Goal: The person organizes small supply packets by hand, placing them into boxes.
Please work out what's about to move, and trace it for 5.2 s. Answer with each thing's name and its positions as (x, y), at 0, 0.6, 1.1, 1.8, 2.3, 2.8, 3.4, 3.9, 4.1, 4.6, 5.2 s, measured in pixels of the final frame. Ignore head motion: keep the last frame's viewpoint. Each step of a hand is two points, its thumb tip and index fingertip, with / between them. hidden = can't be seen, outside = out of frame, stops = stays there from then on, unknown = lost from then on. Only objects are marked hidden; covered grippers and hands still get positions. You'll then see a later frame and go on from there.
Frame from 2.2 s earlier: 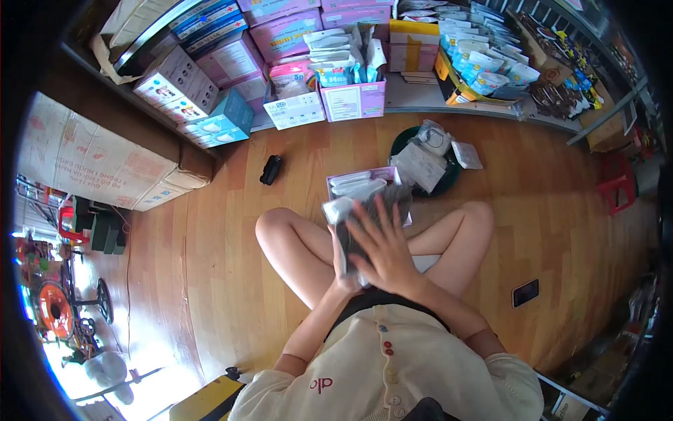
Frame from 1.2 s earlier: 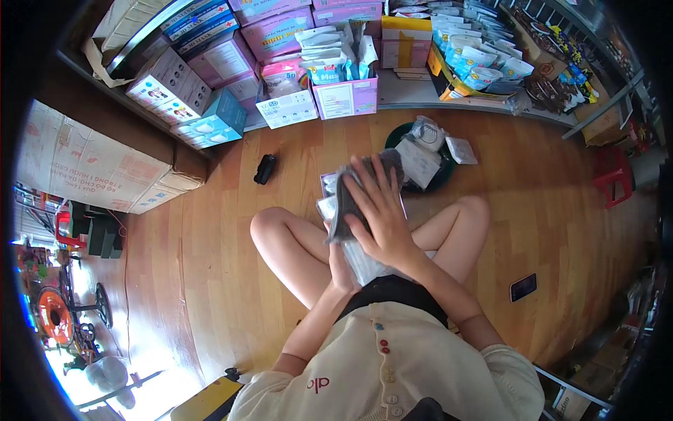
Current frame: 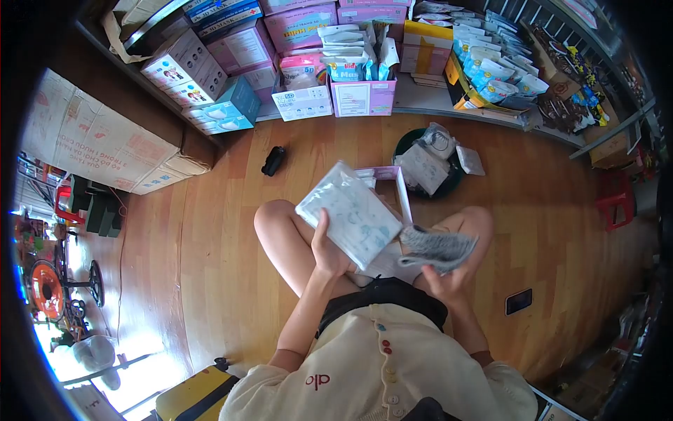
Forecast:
grey knitted cloth: (436, 248) (353, 248) (355, 221) (334, 242) (395, 251) (420, 241) (416, 244) (416, 244) (420, 244) (426, 170) (461, 222)
clear packet of patterned masks: (349, 214) (348, 214) (351, 235) (323, 212) (309, 213) (372, 187) (363, 195) (355, 192) (355, 193) (361, 193) (361, 193)
clear packet of patterned masks: (424, 168) (424, 168) (424, 168) (424, 168) (424, 168) (424, 168) (424, 168) (424, 168) (424, 168) (421, 164) (429, 210)
left hand: (322, 212)/(351, 194) (300, 213)/(355, 190) (319, 228)/(351, 205) (282, 211)/(316, 193) (275, 205)/(293, 192) (368, 192)/(362, 183) (351, 204)/(349, 179) (368, 198)/(377, 185) (368, 198)/(380, 185) (361, 227)/(361, 206) (393, 231)/(390, 208)
right hand: (412, 263)/(415, 237) (352, 278)/(334, 245) (351, 255)/(334, 220) (340, 273)/(318, 245) (399, 254)/(391, 251) (428, 239)/(416, 234) (424, 239)/(413, 238) (425, 240)/(414, 239) (429, 238)/(419, 238) (421, 185)/(436, 161) (452, 228)/(443, 218)

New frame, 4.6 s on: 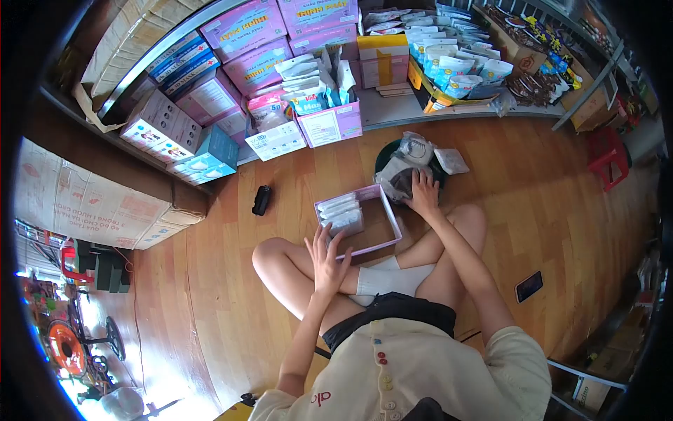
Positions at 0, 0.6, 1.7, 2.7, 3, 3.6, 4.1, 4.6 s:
grey knitted cloth: (407, 181) (444, 229) (353, 220) (320, 215) (337, 237) (348, 255) (376, 276) (348, 241)
clear packet of patterned masks: (400, 177) (409, 226) (363, 238) (336, 232) (320, 228) (302, 235) (320, 250) (335, 234)
left hand: (350, 252)/(345, 233) (377, 253)/(371, 230) (341, 250)/(351, 231) (308, 246)/(320, 223) (295, 249)/(320, 225) (263, 259)/(284, 225) (278, 266)/(322, 215) (313, 250)/(339, 225)
right hand: (405, 197)/(415, 170) (436, 237)/(427, 228) (338, 261)/(335, 210) (324, 252)/(311, 212) (334, 274)/(320, 235) (340, 283)/(331, 240) (360, 269)/(360, 259) (335, 281)/(329, 240)

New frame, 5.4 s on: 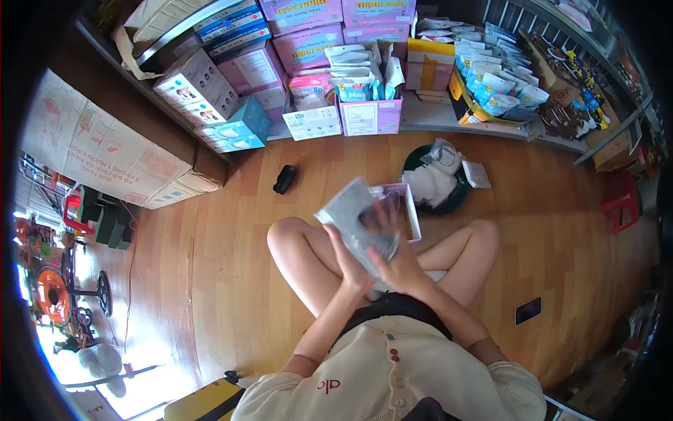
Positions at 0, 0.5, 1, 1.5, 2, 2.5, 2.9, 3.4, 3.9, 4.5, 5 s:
grey knitted cloth: (379, 229) (366, 252) (359, 215) (390, 270) (431, 263) (435, 260) (434, 261) (485, 203) (491, 194) (461, 238) (393, 246)
clear packet of patterned masks: (353, 221) (343, 222) (354, 224) (333, 233) (378, 211) (374, 221) (378, 219) (371, 221) (371, 221) (371, 221) hidden
clear packet of patterned masks: (476, 175) (476, 175) (476, 175) (476, 175) (476, 175) (476, 175) (476, 175) (476, 173) (482, 175) (414, 251) (385, 227)
left hand: (323, 228)/(355, 205) (326, 243)/(347, 215) (344, 245)/(360, 228) (315, 222)/(328, 218) (369, 216)/(367, 203) (359, 229)/(359, 211) (375, 226)/(373, 206) (363, 246)/(351, 222) (332, 251)/(323, 238) (416, 265)/(417, 244) (360, 241)/(395, 232)
right hand: (363, 258)/(359, 224) (354, 282)/(346, 243) (353, 244)/(354, 206) (395, 275)/(380, 267) (442, 264)/(430, 258) (443, 260)/(431, 256) (444, 259)/(432, 255) (474, 195)/(485, 183) (487, 178)/(492, 174) (452, 218)/(452, 208) (384, 284)/(380, 259)

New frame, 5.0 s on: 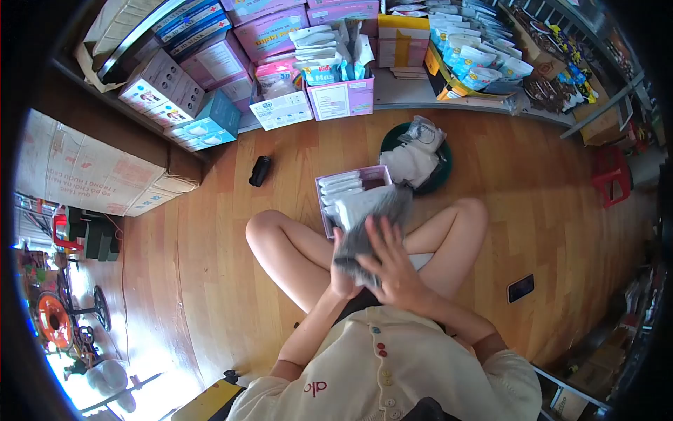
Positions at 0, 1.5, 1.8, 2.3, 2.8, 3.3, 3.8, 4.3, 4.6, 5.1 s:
grey knitted cloth: (370, 237) (346, 198) (358, 223) (393, 259) (360, 230) (352, 210) (344, 208) (331, 195) (346, 219) (333, 253)
clear packet of patterned masks: (361, 216) (339, 222) (335, 205) (342, 227) (338, 212) (337, 210) (327, 213) (331, 217) (337, 221) (301, 236)
left hand: (334, 233)/(372, 220) (321, 219)/(342, 197) (307, 217)/(333, 195) (312, 224)/(347, 204) (311, 225)/(338, 202) (314, 229)/(336, 204) (306, 230)/(332, 205) (320, 236)/(342, 216) (329, 243)/(340, 221) (270, 247)/(289, 224)
right hand: (363, 277)/(356, 251) (338, 233)/(336, 197) (339, 255)/(344, 216) (374, 245)/(373, 236) (341, 270)/(338, 233) (334, 256)/(332, 215) (331, 255)/(327, 216) (322, 234)/(323, 191) (331, 262)/(325, 226) (345, 289)/(323, 265)

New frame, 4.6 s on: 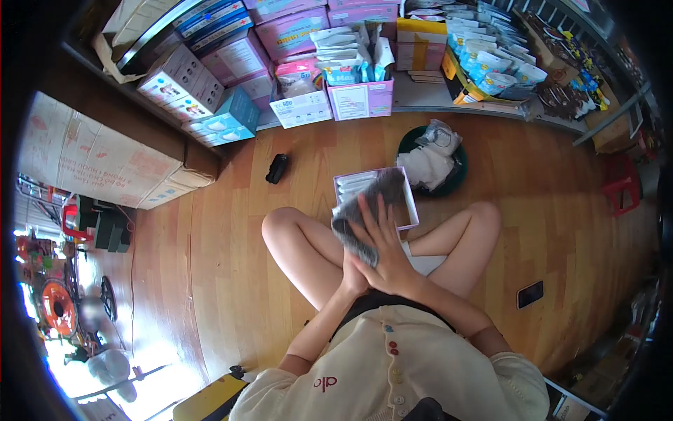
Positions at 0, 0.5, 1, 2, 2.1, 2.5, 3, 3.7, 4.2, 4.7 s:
grey knitted cloth: (366, 216) (351, 250) (441, 216) (457, 231) (459, 232) (454, 235) (451, 236) (441, 231) (430, 225) (417, 212)
clear packet of patterned masks: (355, 219) (319, 232) (400, 207) (373, 207) (371, 211) stops
left hand: (348, 240)/(358, 219) (288, 241)/(307, 220) (336, 233)/(317, 215) (360, 212)/(361, 196) (364, 215)/(367, 198) (364, 217)/(371, 198) (368, 223)/(378, 195) (365, 224)/(374, 190) (366, 225)/(377, 195) (369, 225)/(375, 199)
right hand: (350, 258)/(345, 221) (360, 286)/(341, 261) (432, 231)/(438, 209) (451, 222)/(451, 220) (452, 223)/(451, 222) (448, 225)/(447, 224) (444, 228)/(444, 227) (437, 222)/(435, 221) (423, 221)/(421, 219) (404, 210)/(412, 202)

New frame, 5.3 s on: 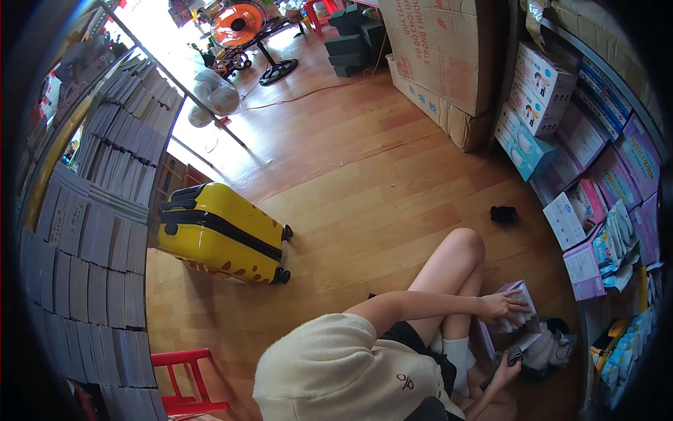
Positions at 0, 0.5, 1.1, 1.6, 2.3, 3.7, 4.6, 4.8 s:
grey knitted cloth: (510, 361) (503, 401) (537, 367) (522, 390) (529, 400) (511, 350) (509, 377) (512, 376)
bag of white folded masks: (540, 350) (540, 350) (542, 345) (546, 366) (515, 322) (513, 334) (498, 347) (493, 343)
left hand: (495, 328)/(518, 328) (507, 346)/(527, 340) (492, 339)/(512, 324) (487, 341)/(507, 325) (527, 334)/(532, 322) (513, 318)/(528, 325) (515, 347)/(523, 325) (508, 346)/(511, 343)
right hand: (508, 352)/(515, 351) (517, 400)/(517, 395) (540, 358)/(556, 361) (544, 385)/(541, 380) (539, 387)/(542, 382) (493, 354)/(522, 339) (510, 370)/(511, 364) (509, 369)/(509, 368)

